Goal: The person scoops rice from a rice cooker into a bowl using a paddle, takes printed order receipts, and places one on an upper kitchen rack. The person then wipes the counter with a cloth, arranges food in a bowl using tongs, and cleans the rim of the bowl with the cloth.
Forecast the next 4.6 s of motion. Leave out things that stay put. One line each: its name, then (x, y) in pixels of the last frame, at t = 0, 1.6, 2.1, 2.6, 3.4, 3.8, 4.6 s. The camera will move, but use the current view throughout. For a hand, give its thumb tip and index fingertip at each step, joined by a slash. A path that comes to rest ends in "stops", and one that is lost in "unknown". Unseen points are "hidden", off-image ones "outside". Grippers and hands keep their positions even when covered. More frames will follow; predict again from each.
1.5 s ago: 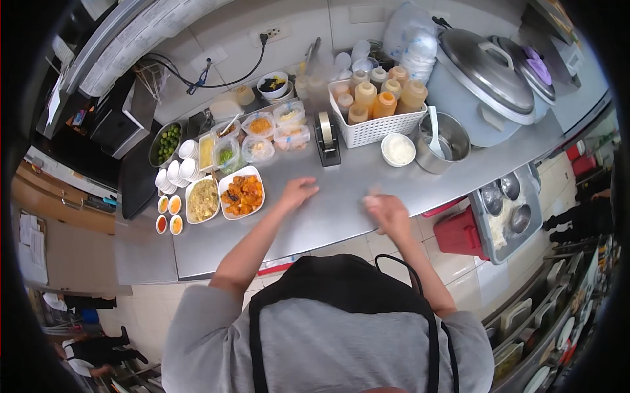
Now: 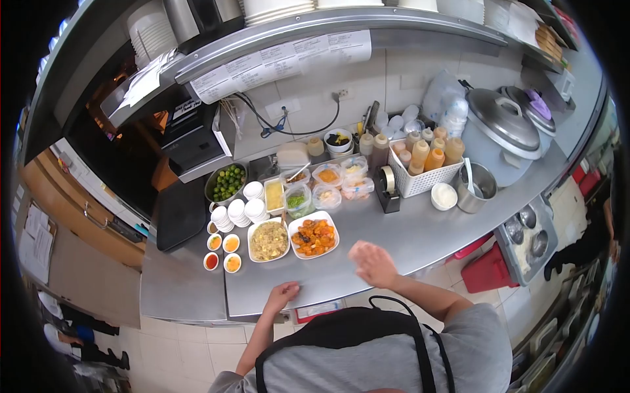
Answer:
pink cloth: (357, 255) hidden (396, 240) stops
left hand: (297, 285)/(298, 282) (240, 197)/(242, 194) (310, 261)/(310, 262) (313, 264)/(313, 264) (299, 261)/(300, 262) (298, 261)/(300, 262) (314, 245)/(313, 247)
right hand: (360, 269)/(358, 251) (460, 245)/(461, 239) (446, 194)/(449, 187) (474, 160)/(475, 162) (488, 189)/(486, 188) (481, 182)/(477, 175) (482, 179)/(483, 174)

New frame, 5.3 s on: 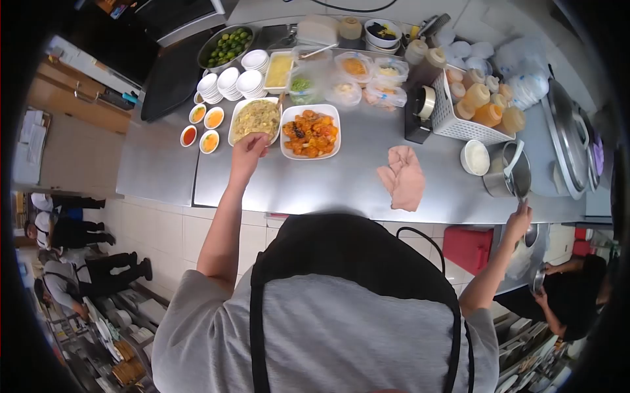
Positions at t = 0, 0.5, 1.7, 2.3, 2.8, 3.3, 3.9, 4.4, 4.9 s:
metal tongs: (516, 189) (356, 134) (322, 127) (320, 151) (335, 126) (320, 116) (320, 118) (332, 129) (331, 119)
left hand: (264, 132)/(266, 131) (238, 161)/(243, 158) unknown
right hand: (522, 203)/(527, 196) (372, 141)/(374, 130) (336, 133)/(333, 123) (333, 157)/(332, 148) (351, 132)/(350, 125) (340, 117)/(337, 113) (336, 117)/(333, 114) (346, 129)/(343, 122) (347, 116)/(342, 112)

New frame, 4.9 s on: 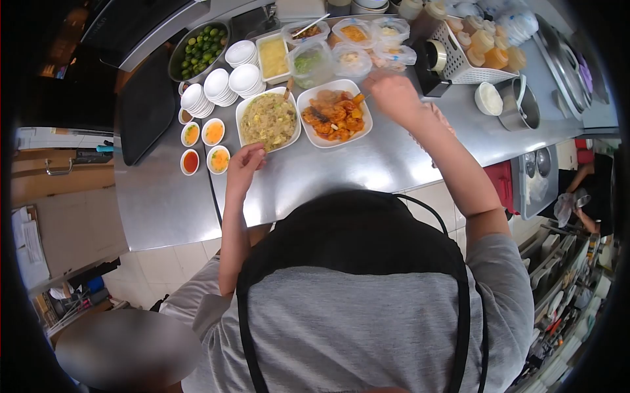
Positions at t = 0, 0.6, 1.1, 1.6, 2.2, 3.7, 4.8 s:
metal tongs: (364, 94) (351, 80) (354, 79) (355, 89) (360, 103) (344, 102) (373, 104)
right hand: (381, 88)/(374, 85) (371, 80)/(368, 74) (376, 76)/(371, 72) (376, 84)/(371, 79) (378, 100)/(371, 91) (353, 103)/(353, 95) (386, 102)/(387, 95)

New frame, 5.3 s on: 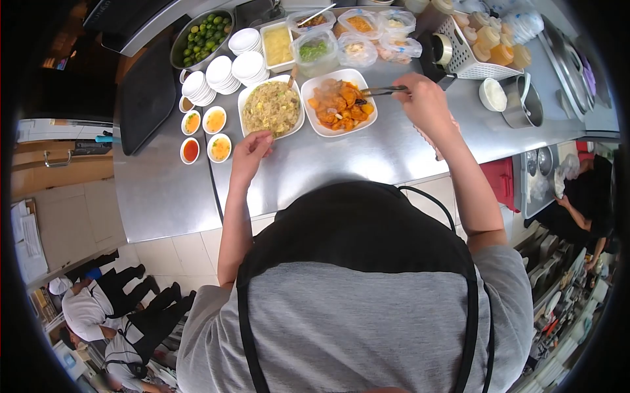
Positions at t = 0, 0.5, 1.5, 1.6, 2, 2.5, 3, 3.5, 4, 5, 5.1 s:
pink cloth: (452, 128) (452, 128) (452, 128) (452, 128) (452, 128) (452, 128) (452, 128) (452, 128) (452, 128) (514, 132) (520, 137)
metal tongs: (384, 90) (376, 108) (359, 100) (361, 98) (361, 91) (360, 81) (346, 75) (344, 79) (537, 110) hidden hidden
right hand: (399, 95)/(399, 85) (397, 113)/(395, 104) (367, 113)/(364, 108) (363, 112)/(360, 106) (340, 102)/(335, 97) (374, 85)/(371, 77) (365, 76)/(359, 70) (361, 78)/(359, 70) (542, 109)/(547, 107) (459, 103)/(459, 103) (468, 102)/(468, 103)

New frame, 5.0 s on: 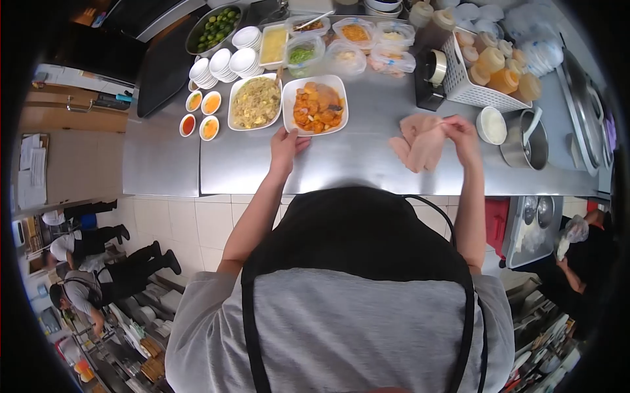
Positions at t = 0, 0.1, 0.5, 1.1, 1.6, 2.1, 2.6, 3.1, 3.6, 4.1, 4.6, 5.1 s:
pink cloth: (419, 141) (420, 145) (416, 127) (387, 98) (380, 97) (381, 97) (394, 108) (399, 133) (395, 135) (401, 114) (349, 85) (346, 86)
white square bowl of orange glazed food: (315, 106) (316, 106) (339, 140) (343, 139) (343, 140) (345, 138) (345, 138) (347, 137) (347, 137) stops
left hand: (296, 126)/(300, 123) (295, 127)/(298, 122) (316, 113)/(324, 109) (325, 112)/(329, 108) (310, 121)/(325, 112) (327, 108)/(334, 101) (325, 109)/(332, 102) (324, 113)/(327, 106) (323, 113)/(325, 107) (315, 114)/(319, 109) stops
right hand: (440, 124)/(440, 124) (449, 125)/(451, 125) (412, 103)/(412, 102) (348, 103)/(347, 100) (340, 104)/(339, 102) (346, 101)/(347, 97) (367, 114)/(372, 102) (383, 114)/(386, 108) (386, 137)/(384, 135) (404, 123)/(400, 116) (335, 97)/(330, 95) (338, 98)/(341, 98)

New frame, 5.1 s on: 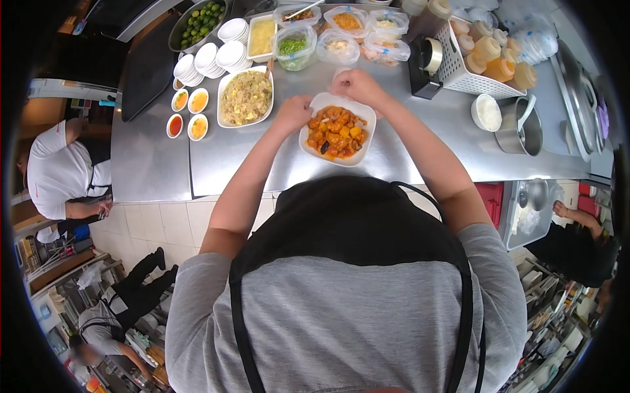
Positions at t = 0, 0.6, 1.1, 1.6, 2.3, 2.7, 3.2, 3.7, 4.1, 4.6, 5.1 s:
pink cloth: (342, 77) (387, 104) (382, 116) (382, 122) (381, 112) (364, 98) (380, 126) (396, 101) (381, 82) (363, 80) (360, 80)
left hand: (311, 107)/(313, 100) (301, 113)/(300, 108) (331, 96)/(334, 91) (320, 97)/(322, 90) (308, 103)/(310, 98) (304, 108)/(305, 102) (298, 115)/(297, 110) (298, 106)/(293, 99) (313, 104)/(311, 97) (306, 104)/(310, 98) (307, 106)/(309, 99)
right hand: (333, 89)/(336, 89) (394, 94)/(396, 89) (359, 94)/(362, 92) (348, 96)/(351, 94) (375, 105)/(377, 103) (363, 104)/(360, 101) (380, 126)/(383, 121) (407, 82)/(406, 80) (340, 88)/(341, 86) (320, 96)/(321, 93) (321, 97)/(322, 95)

